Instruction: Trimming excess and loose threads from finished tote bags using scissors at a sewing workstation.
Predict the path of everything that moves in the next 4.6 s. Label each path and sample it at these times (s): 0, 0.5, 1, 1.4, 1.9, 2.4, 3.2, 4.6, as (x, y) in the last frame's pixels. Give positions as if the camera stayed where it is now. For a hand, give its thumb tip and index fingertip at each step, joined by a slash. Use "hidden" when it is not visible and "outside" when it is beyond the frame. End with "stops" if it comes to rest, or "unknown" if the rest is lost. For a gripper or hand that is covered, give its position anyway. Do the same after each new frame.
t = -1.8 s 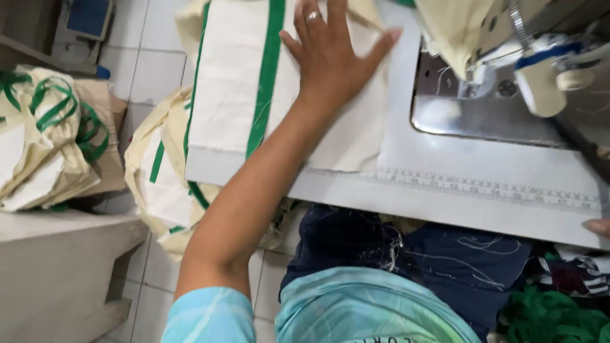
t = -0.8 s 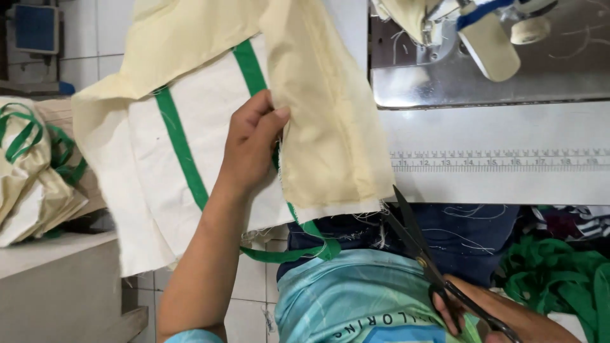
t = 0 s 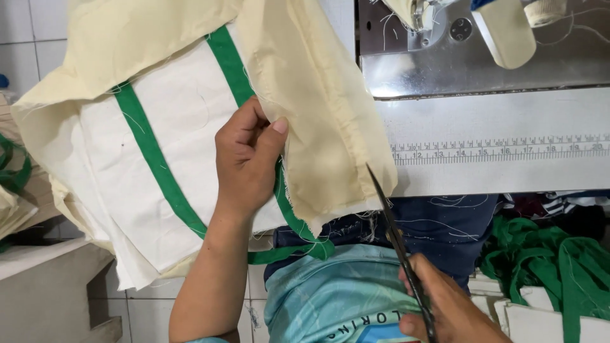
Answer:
cream and white tote bag with green handle: (210, 119) (210, 125) (206, 132) (204, 143) (200, 153) (200, 162) (199, 148) (189, 128)
black tailor scissors: (402, 255) (398, 239) (379, 217) (377, 198) (370, 192) (360, 177) (389, 189) (410, 220)
left hand: (281, 121)/(284, 132) (287, 135)/(283, 153) (288, 167)/(283, 185) (296, 183)/(281, 203) (298, 207)/(278, 225) (294, 230)/(298, 236) (226, 147)/(181, 84) (318, 169)/(322, 191)
right hand: (397, 313)/(394, 273) (392, 289)/(400, 290) (376, 271)/(386, 270) (372, 251)/(379, 259) (364, 238)/(374, 258) (359, 226)/(366, 250) (393, 236)/(400, 258) (421, 279)/(438, 283)

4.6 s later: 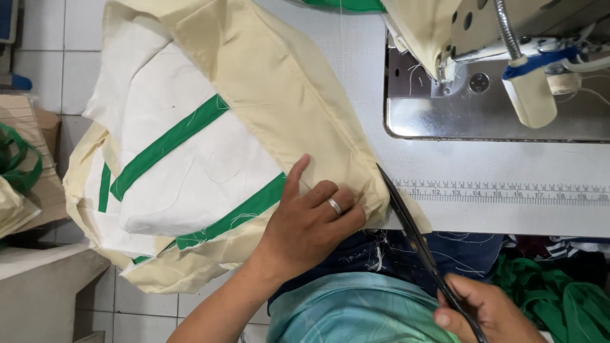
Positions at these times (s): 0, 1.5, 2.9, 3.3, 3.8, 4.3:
cream and white tote bag with green handle: (234, 148) (256, 168) (269, 203) (271, 219) (270, 193) (277, 159)
black tailor scissors: (422, 250) (432, 252) (409, 226) (406, 231) (429, 237) (408, 255)
left hand: (347, 195)/(350, 216) (392, 272)/(385, 293) (401, 337)/(406, 340) outside (253, 130)/(225, 78) (364, 194)/(392, 123)
right hand: (433, 310)/(448, 316) (435, 307)/(424, 284) (411, 270)/(391, 266) (411, 274)/(399, 276) (437, 282)/(444, 297) (411, 305)/(419, 319)

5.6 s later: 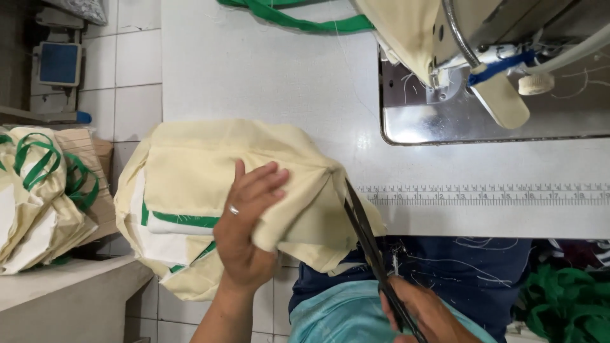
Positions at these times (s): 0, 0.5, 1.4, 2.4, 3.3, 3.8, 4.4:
cream and white tote bag with green handle: (248, 186) (247, 196) (260, 206) (284, 221) (270, 234) (256, 235) (260, 240)
black tailor scissors: (376, 262) (382, 274) (500, 265) (468, 257) (401, 219) (371, 200) (313, 181)
left hand: (270, 217)/(283, 195) (262, 211)/(258, 189) (324, 284)/(362, 261) (420, 306)/(414, 308) (404, 320)/(400, 321) (385, 334)/(386, 335) outside
right hand: (382, 287)/(378, 309) (394, 283)/(393, 315) (552, 340)/(561, 323) (473, 311)/(465, 291) (407, 266)/(445, 272) (374, 249)/(419, 242) (322, 229)/(371, 211)

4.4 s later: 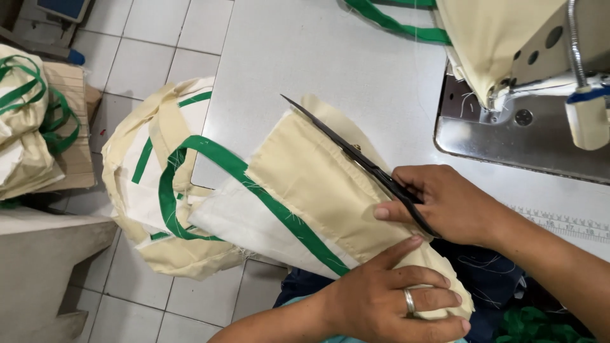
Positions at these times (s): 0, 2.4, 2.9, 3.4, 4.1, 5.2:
cream and white tote bag with green handle: (315, 205) (266, 125) (329, 95) (353, 95) (336, 114) (348, 127)
black tailor scissors: (367, 164) outside stops
left hand: (459, 325)/(464, 327) (381, 35)/outside (452, 5)/(444, 5) (432, 41)/(430, 9) (414, 150)/(409, 124) (317, 96)/(316, 56)
right hand: (371, 210)/(424, 202) (415, 198)/(433, 163) (416, 213)/(414, 213) (457, 205)/(446, 197) (449, 212)/(447, 210) (446, 225)/(446, 212)

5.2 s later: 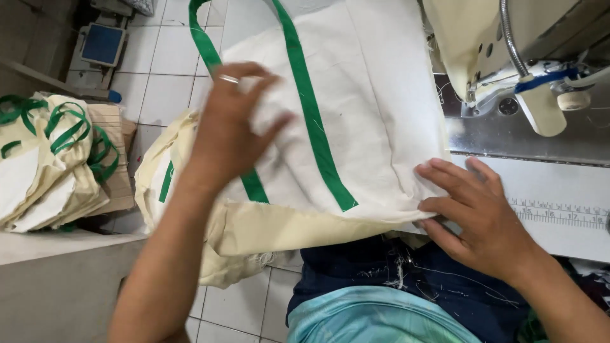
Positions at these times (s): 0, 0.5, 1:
cream and white tote bag with green handle: (319, 138) (386, 129) (408, 163)
left hand: (285, 114)/(278, 80) (384, 186)/(401, 160) (382, 196)/(407, 174)
right hand: (425, 224)/(423, 211) outside outside

